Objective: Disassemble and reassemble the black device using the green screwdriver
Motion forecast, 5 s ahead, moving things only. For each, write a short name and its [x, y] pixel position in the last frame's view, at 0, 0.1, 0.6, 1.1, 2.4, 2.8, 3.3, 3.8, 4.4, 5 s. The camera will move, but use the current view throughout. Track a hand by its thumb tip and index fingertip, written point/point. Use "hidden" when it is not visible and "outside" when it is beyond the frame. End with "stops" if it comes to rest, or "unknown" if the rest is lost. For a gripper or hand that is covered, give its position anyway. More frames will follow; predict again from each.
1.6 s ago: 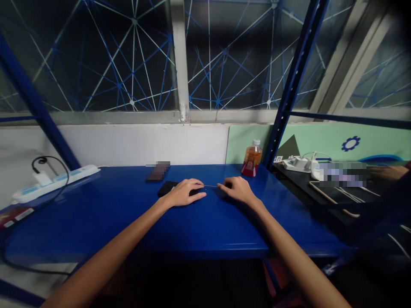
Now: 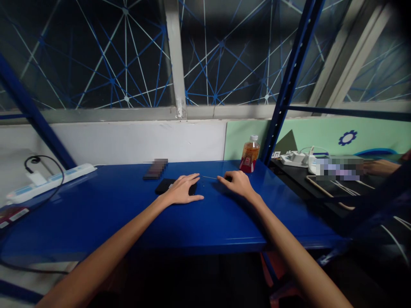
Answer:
green-handled screwdriver: [218, 179] [217, 179] [213, 192] stops
right hand: [219, 177]/[225, 184] [218, 177]/[225, 185] [212, 190]/[223, 198] [211, 190]/[221, 198] [214, 191]/[221, 194] [212, 199]/[220, 195] [212, 196]/[221, 195] [214, 192]/[218, 192] [213, 193]/[221, 197] [213, 196]/[221, 197]

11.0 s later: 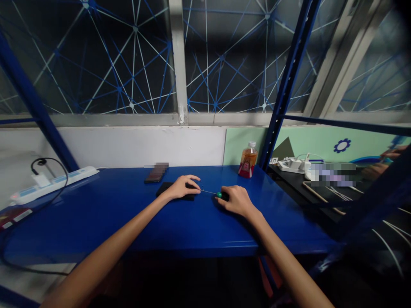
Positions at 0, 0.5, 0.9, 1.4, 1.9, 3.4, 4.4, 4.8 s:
green-handled screwdriver: [218, 194] [226, 183] [226, 181] [220, 187] [226, 192] stops
left hand: [199, 191]/[200, 190] [204, 185]/[205, 182] [181, 199]/[185, 187] [180, 201]/[183, 188] [182, 202]/[183, 188] [181, 198]/[179, 186] stops
right hand: [218, 197]/[224, 198] [225, 185]/[232, 189] [228, 186]/[231, 186] [213, 189]/[221, 178] [183, 197]/[189, 188] [190, 194]/[194, 185] [187, 201]/[193, 186] [188, 202]/[193, 186]

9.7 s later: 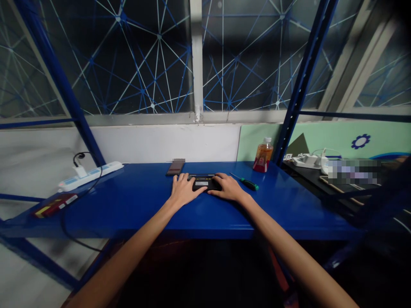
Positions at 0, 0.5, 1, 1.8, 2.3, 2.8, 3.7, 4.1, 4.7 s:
left hand: [205, 187]/[195, 180] [206, 187]/[195, 180] [206, 187]/[195, 181] [205, 190]/[194, 180] [206, 189]/[195, 182] [203, 185]/[193, 181] [201, 183]/[193, 181] [202, 183]/[192, 185] [196, 181]/[191, 176]

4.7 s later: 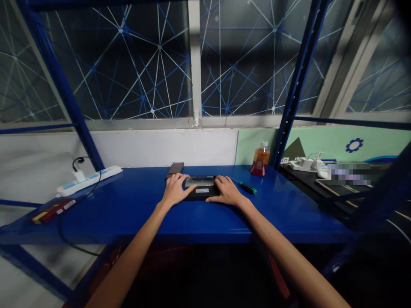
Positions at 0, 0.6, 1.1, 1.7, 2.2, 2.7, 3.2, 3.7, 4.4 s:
left hand: [195, 185]/[190, 180] [190, 200]/[187, 186] [191, 198]/[187, 190] [190, 192]/[188, 186] [186, 188]/[186, 184] [188, 192]/[190, 184] [187, 188]/[188, 185] [189, 191]/[191, 192] [192, 182]/[192, 183]
right hand: [207, 202]/[213, 185] [211, 199]/[219, 189] [211, 200]/[216, 187] [212, 189]/[218, 186] [212, 186]/[215, 182] [212, 184]/[215, 183] [212, 184]/[213, 185] [217, 183]/[218, 183] [241, 185]/[244, 183]

